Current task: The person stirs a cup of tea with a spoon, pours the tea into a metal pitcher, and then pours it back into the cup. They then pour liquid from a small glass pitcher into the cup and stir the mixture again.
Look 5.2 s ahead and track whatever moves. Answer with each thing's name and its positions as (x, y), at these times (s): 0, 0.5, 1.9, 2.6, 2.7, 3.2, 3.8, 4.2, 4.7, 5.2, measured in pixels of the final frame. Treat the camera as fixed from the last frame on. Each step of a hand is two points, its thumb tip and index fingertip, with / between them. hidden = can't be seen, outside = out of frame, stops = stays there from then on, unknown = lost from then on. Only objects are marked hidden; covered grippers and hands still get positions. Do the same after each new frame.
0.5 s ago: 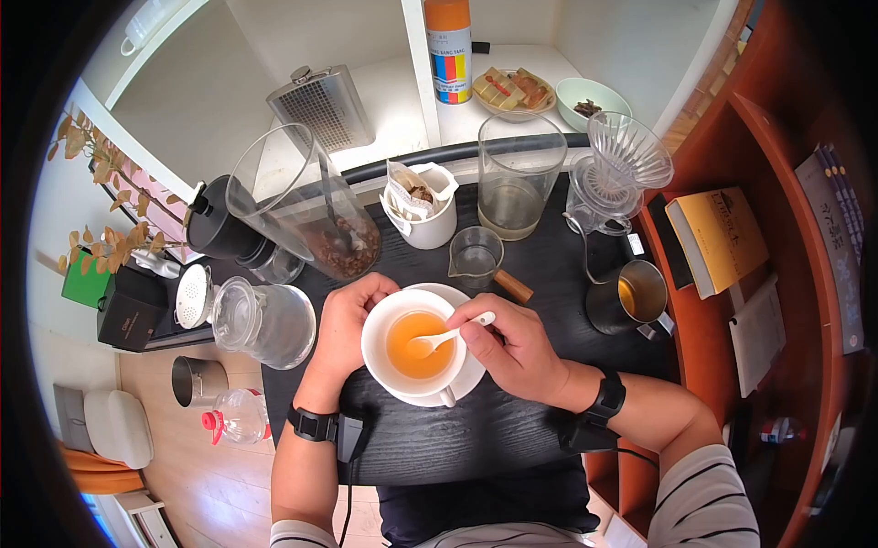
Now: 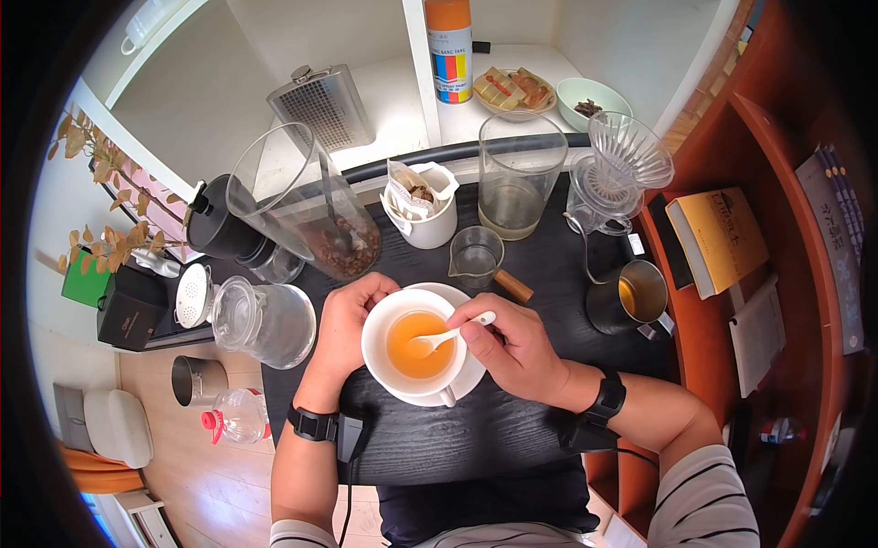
white ceramic spoon: hidden (450, 333) (444, 342) (440, 346) (435, 336) (440, 344) (447, 346) (447, 325) (436, 321) (428, 329)

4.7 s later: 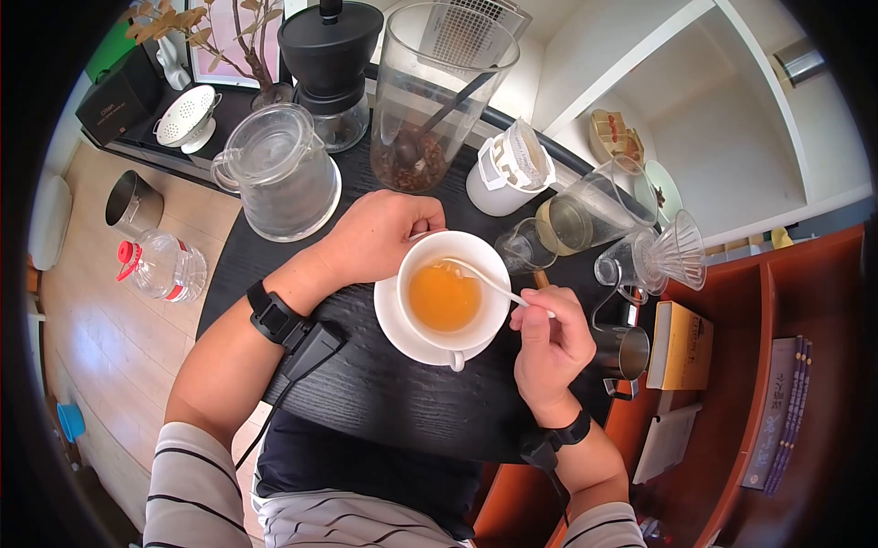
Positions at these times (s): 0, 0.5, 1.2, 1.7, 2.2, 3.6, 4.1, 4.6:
white ceramic spoon: (494, 285) (483, 288) (499, 298) (494, 287) (491, 288) (471, 298) (471, 309) (481, 311)
right hand: (517, 307)/(520, 295) (509, 315)/(512, 301) (520, 312)/(523, 300) (518, 313)/(519, 298) (512, 313)/(514, 302) (501, 321)/(505, 307) (503, 325)/(505, 311) (516, 318)/(516, 307)

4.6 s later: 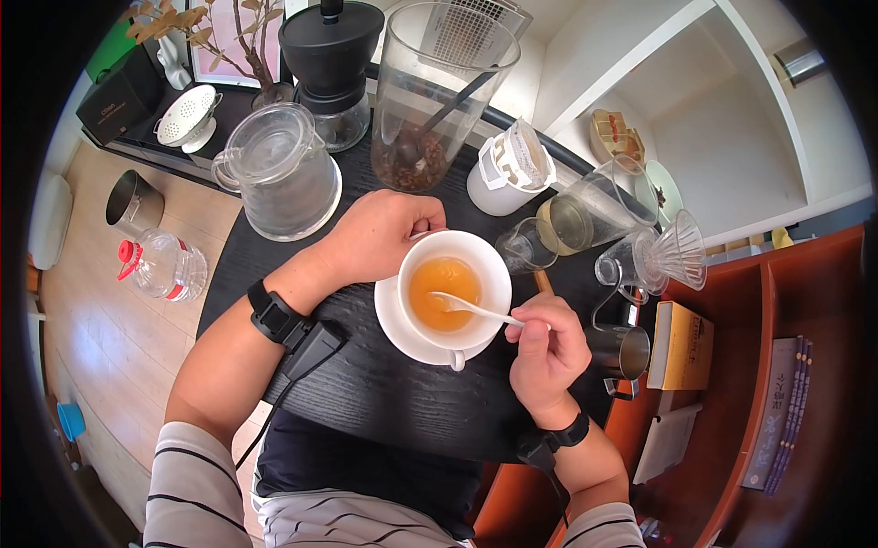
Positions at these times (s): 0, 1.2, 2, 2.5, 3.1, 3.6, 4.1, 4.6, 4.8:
white ceramic spoon: (481, 311) (479, 297) (489, 290) (483, 294) (486, 293) (490, 300) (501, 300) stops
left hand: (438, 250)/(431, 235) (438, 252)/(431, 235) (439, 252)/(431, 235) (437, 251)/(430, 236) (438, 254)/(433, 236) (434, 252)/(431, 236) (441, 251)/(437, 234) (439, 245)/(434, 226) (426, 237)/(425, 226)
right hand: (516, 318)/(516, 307) (519, 314)/(518, 302) (534, 305)/(528, 296) (529, 308)/(524, 296) (539, 301)/(530, 291) (532, 297)/(527, 284) (567, 358)/(549, 357) (549, 359)/(531, 367) (553, 361)/(535, 368)

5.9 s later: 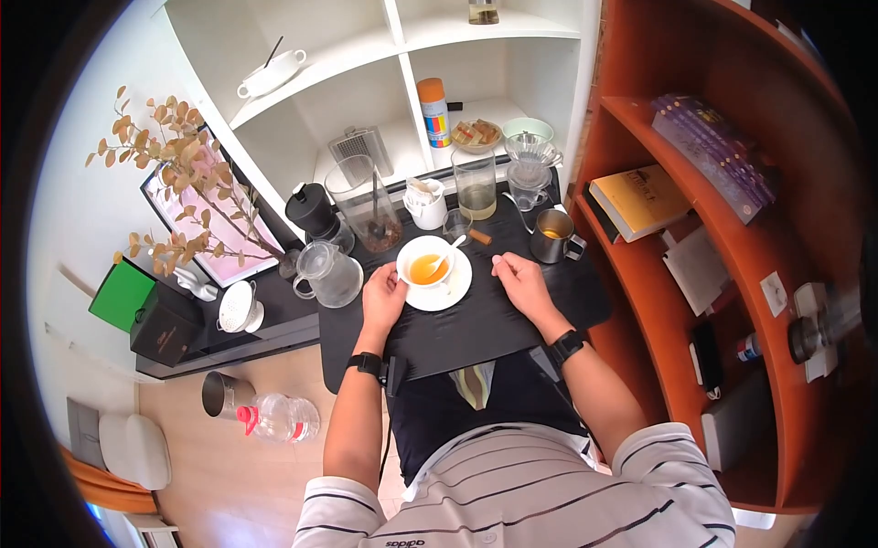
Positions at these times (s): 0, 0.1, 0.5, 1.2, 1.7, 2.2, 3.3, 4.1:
white ceramic spoon: (447, 252) (447, 252) (447, 252) (444, 261) (437, 262) (482, 244) (483, 281) (483, 281)
right hand: (494, 259)/(498, 272) (494, 259)/(498, 272) (488, 266)/(492, 269) (454, 253)/(454, 250) (452, 258)/(449, 249) (512, 253)/(508, 246) (506, 285)/(501, 279) (447, 301)/(444, 295)

